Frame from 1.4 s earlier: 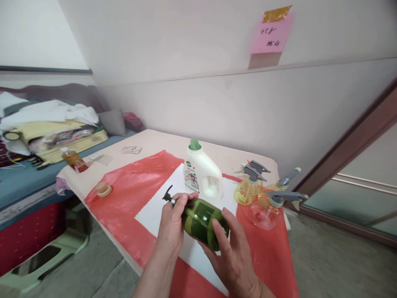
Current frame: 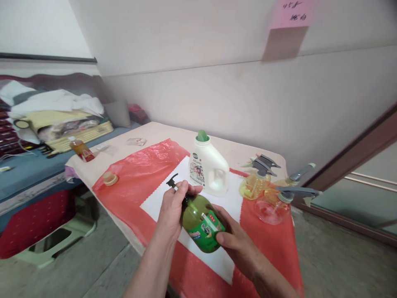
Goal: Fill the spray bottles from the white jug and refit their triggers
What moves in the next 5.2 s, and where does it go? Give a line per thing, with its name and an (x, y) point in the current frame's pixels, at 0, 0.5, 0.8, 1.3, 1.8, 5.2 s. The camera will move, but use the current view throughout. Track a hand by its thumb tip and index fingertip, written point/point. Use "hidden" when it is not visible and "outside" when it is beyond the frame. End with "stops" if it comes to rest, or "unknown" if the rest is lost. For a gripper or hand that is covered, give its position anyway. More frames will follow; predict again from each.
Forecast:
black pump head with white tube: (176, 187) (179, 191) (183, 194) (140, 189) (133, 187) (137, 187)
left hand: (186, 181)/(192, 190) (190, 184)/(193, 191) (192, 184)/(194, 192) (140, 174)/(145, 181) (132, 174)/(137, 179) (137, 174)/(138, 178)
right hand: (219, 234)/(205, 206) (203, 241)/(213, 203) (203, 248)/(207, 209) (198, 243)/(203, 214) (200, 184)/(216, 174) unknown

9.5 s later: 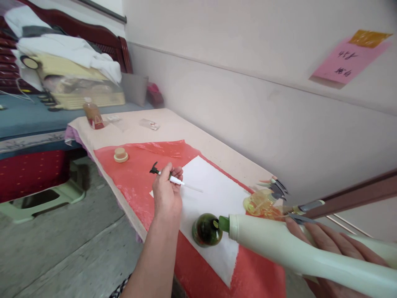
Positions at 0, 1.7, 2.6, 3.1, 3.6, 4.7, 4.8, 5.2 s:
green translucent bottle: (207, 230) (207, 230) (207, 230) (207, 230) (207, 230) (207, 228) (207, 226) (216, 226)
black pump head with white tube: (168, 177) (167, 177) (168, 177) (179, 177) (168, 177) (184, 180) (189, 182) (211, 194)
white jug with green spout: (307, 252) hidden hidden hidden (299, 207) (231, 168) stops
left hand: (170, 164)/(170, 168) (169, 164)/(170, 168) (170, 164)/(171, 168) (183, 164)/(183, 169) (170, 164)/(172, 169) (189, 169)/(188, 173) (196, 171)/(194, 175) (222, 185)/(218, 190)

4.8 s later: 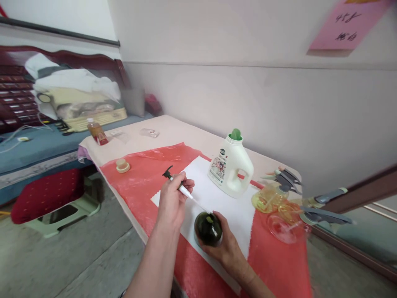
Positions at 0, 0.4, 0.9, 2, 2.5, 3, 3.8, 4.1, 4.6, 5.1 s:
green translucent bottle: (208, 229) (214, 228) (231, 226) (229, 222) (232, 223) (231, 227) (224, 219) (224, 223) stops
black pump head with white tube: (177, 185) (205, 194) (214, 196) (204, 192) (209, 191) (212, 193) (202, 191) (209, 192) (215, 194) (215, 195)
left hand: (183, 172)/(183, 177) (211, 184)/(209, 190) (219, 187)/(219, 192) (216, 187)/(215, 196) (219, 188)/(225, 191) (221, 192)/(223, 199) (212, 187)/(216, 191) (220, 190)/(222, 196) (224, 193)/(226, 200) (224, 193)/(226, 200)
right hand: (205, 243)/(213, 212) (211, 243)/(221, 210) (229, 242)/(236, 208) (243, 232)/(238, 208) (240, 236)/(240, 210) (251, 215)/(220, 218) (242, 231)/(229, 210) (242, 215)/(216, 221) (241, 216)/(216, 221) (239, 216)/(216, 226)

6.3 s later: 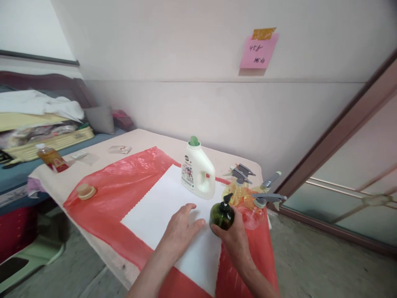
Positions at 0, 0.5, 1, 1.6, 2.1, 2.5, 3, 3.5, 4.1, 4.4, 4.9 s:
left hand: (203, 218)/(199, 204) (211, 258)/(210, 241) outside outside outside outside outside outside outside stops

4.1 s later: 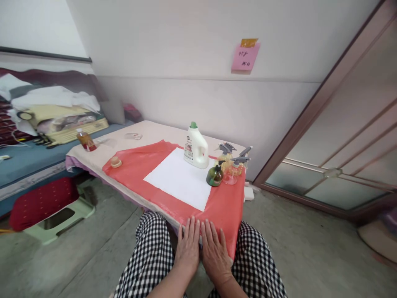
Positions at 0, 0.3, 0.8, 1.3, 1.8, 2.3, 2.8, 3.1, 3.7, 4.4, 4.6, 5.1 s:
right hand: (208, 243)/(202, 225) (206, 243)/(201, 224) (206, 243)/(201, 225) (205, 242)/(201, 225) (206, 242)/(201, 225) (206, 243)/(201, 226) (206, 243)/(201, 226) (206, 244)/(201, 227) (207, 249)/(202, 231) (209, 252)/(203, 235) (209, 253)/(203, 235) (217, 259)/(207, 236)

